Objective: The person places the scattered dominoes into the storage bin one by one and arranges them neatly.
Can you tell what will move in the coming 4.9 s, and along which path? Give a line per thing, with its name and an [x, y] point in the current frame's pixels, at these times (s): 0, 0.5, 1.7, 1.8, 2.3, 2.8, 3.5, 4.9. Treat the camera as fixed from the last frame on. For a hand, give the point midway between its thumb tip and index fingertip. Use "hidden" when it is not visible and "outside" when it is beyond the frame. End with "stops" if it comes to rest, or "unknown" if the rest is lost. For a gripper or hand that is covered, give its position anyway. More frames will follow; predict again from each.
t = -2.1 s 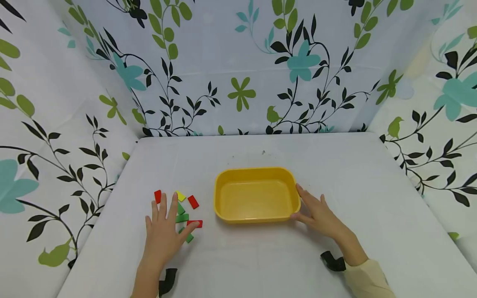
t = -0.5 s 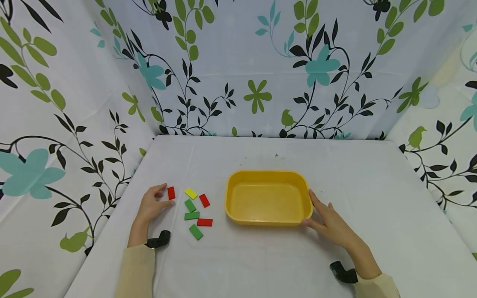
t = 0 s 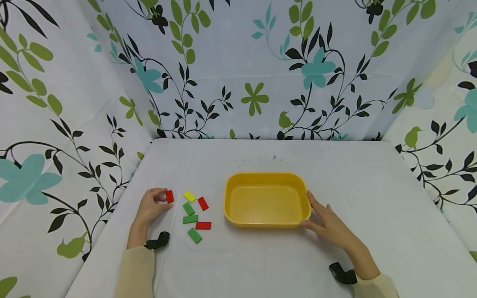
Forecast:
red domino: [170, 196] [170, 194] [264, 159] [272, 164] [289, 180] [293, 194] stops
left hand: [166, 198] [166, 195] [259, 160] [268, 163] [285, 181] [289, 195] [289, 196] [289, 191]

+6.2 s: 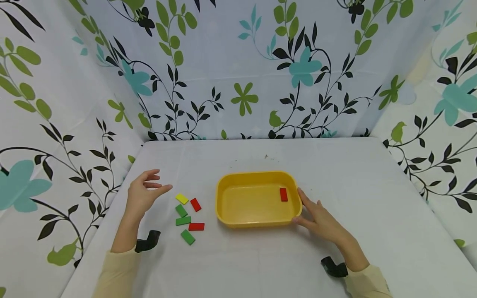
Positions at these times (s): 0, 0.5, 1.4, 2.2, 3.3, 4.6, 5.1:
yellow domino: [182, 199] [182, 199] [182, 199] [182, 197] [202, 167] [276, 178] [277, 188]
left hand: [161, 176] [168, 192] [178, 201] [177, 199] [199, 168] [271, 179] [273, 187]

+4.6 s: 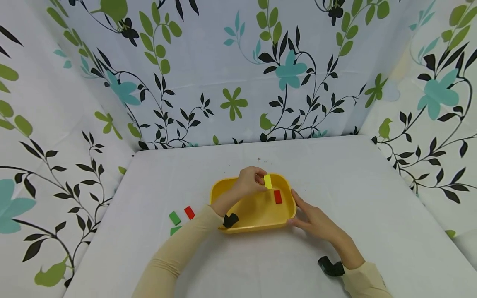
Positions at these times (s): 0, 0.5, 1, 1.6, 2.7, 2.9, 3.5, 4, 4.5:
yellow domino: [268, 181] [269, 191] [270, 194] stops
left hand: [263, 182] [266, 190] [266, 195] [266, 199] [268, 197] [268, 197] [269, 182] [221, 165] [165, 187]

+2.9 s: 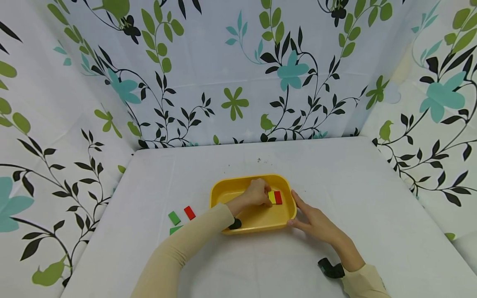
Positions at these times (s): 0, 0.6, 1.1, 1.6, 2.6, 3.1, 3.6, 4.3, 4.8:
left hand: [268, 198] [270, 182] [222, 165] [165, 186] [166, 219] stops

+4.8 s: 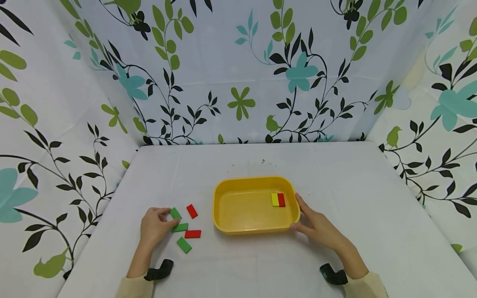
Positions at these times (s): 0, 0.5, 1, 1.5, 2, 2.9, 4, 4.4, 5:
green domino: [175, 214] [172, 208] [195, 177] [236, 165] [261, 168] [268, 185] [268, 199] stops
left hand: [171, 215] [168, 208] [192, 179] [232, 165] [257, 169] [264, 186] [263, 201] [265, 200] [264, 204]

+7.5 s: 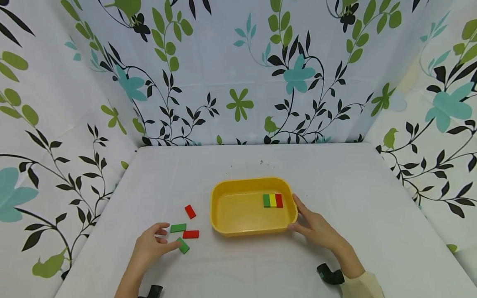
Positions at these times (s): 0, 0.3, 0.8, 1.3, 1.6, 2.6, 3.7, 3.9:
green domino: [183, 246] [183, 246] [183, 246] [182, 244] [183, 244] [184, 230] [240, 180] [248, 176]
left hand: [172, 233] [176, 244] [178, 245] [179, 245] [179, 245] [182, 231] [236, 180] [243, 176]

